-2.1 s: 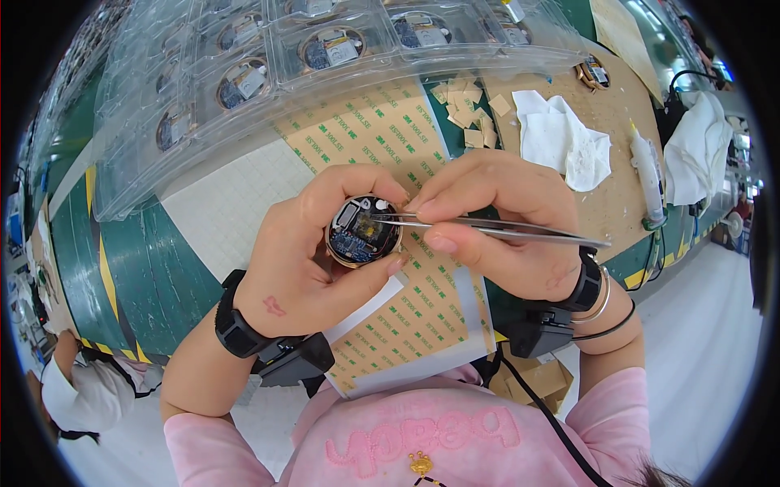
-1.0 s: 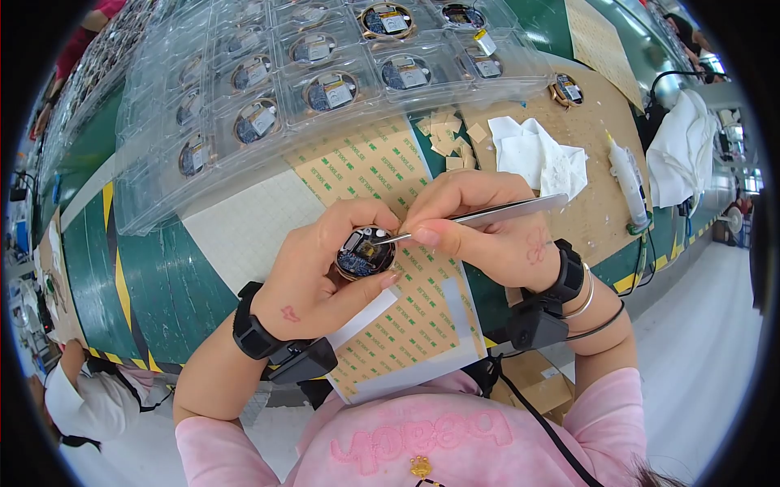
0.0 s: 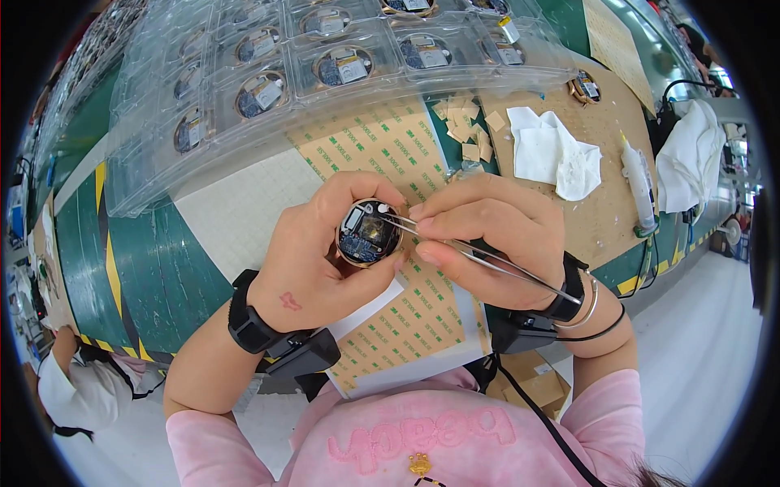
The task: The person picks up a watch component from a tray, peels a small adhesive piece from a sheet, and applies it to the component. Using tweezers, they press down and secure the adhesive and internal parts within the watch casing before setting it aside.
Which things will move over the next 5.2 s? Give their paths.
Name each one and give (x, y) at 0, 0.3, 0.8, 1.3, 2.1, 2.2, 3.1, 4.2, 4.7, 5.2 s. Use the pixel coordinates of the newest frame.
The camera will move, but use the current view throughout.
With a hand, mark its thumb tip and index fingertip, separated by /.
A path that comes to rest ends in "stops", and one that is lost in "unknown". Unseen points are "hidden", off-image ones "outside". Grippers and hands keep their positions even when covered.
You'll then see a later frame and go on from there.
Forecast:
round open watch casing with circuit board: (369, 233) (380, 233) (371, 238) (375, 236) (377, 243) (376, 245) (368, 234) (388, 236) (384, 230) (375, 231)
metal tweezers: (478, 254) (489, 239) (489, 228) (490, 226) (490, 222) (487, 223) (472, 259) (501, 221) (493, 251) (478, 254)
left hand: (396, 257)/(394, 200) (401, 255)/(401, 198) (396, 264)/(395, 208) (398, 261)/(397, 206) (401, 268)/(401, 214) (400, 269)/(400, 215) (389, 250)/(389, 200) (405, 256)/(411, 208) (403, 251)/(406, 198) (391, 248)/(394, 199)
right hand: (426, 248)/(429, 229) (437, 241)/(436, 223) (437, 240)/(435, 224) (434, 238)/(433, 223) (439, 235)/(436, 230) (440, 240)/(435, 235) (424, 244)/(433, 234) (451, 221)/(448, 220) (442, 239)/(454, 232) (430, 243)/(431, 228)

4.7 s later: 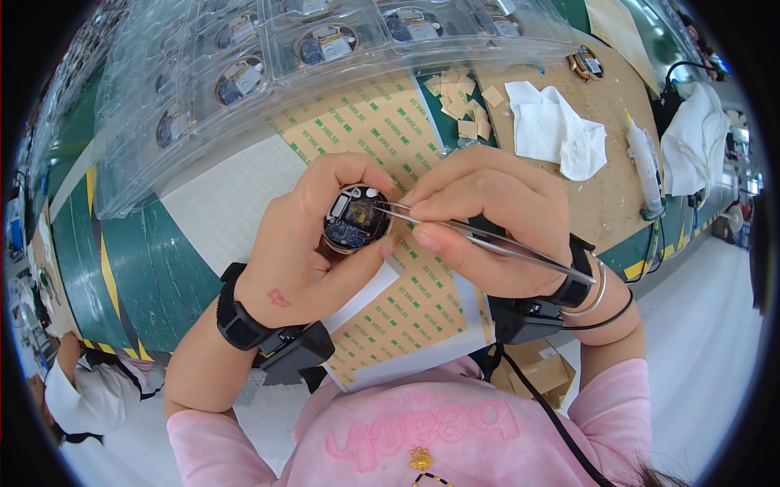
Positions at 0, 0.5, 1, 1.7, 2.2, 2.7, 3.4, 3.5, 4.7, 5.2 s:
round open watch casing with circuit board: (357, 218) (348, 219) (363, 228) (365, 233) (367, 236) (365, 235) (352, 243) (352, 247) (361, 259) (347, 247)
metal tweezers: (483, 239) (465, 242) (492, 210) (483, 245) (498, 201) (512, 222) (433, 336) (427, 334) (426, 328) (554, 242)
left hand: (381, 240)/(379, 180) (369, 237)/(366, 181) (383, 249)/(388, 195) unknown
right hand: (422, 226)/(434, 218) (408, 231)/(407, 214) (429, 227)/(430, 214) (423, 239)/(422, 221) (434, 226)/(435, 217) (446, 236)/(446, 229) (388, 251)/(372, 226) (389, 251)/(370, 227) (384, 256)/(390, 259) (623, 255)/(520, 178)

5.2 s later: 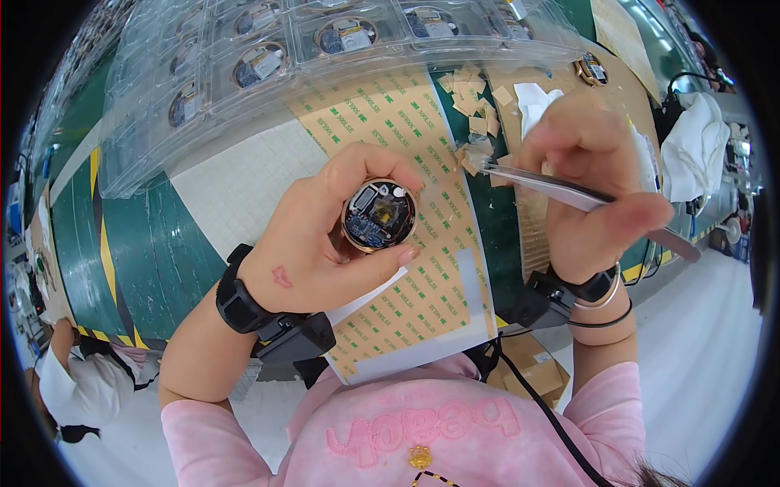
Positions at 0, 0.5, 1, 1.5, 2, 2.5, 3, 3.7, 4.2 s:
metal tweezers: (587, 201) (509, 255) (470, 267) (471, 274) (470, 277) (464, 265) (461, 265) (481, 252) (471, 254)
left hand: (402, 255)/(407, 184) (403, 247)/(411, 176) (404, 230)/(413, 173) (406, 232)/(403, 169) (406, 237)/(396, 165) (398, 235)/(396, 169) (403, 240)/(395, 169) (401, 238)/(389, 169) (395, 235)/(387, 171)
right hand: (648, 202)/(552, 150) (442, 254)/(464, 228) (433, 255)/(441, 238) (424, 245)/(431, 237) (418, 244)/(428, 239) (423, 251)/(428, 232) (416, 254)/(423, 234) (413, 247)/(426, 225) (411, 251)/(424, 228)

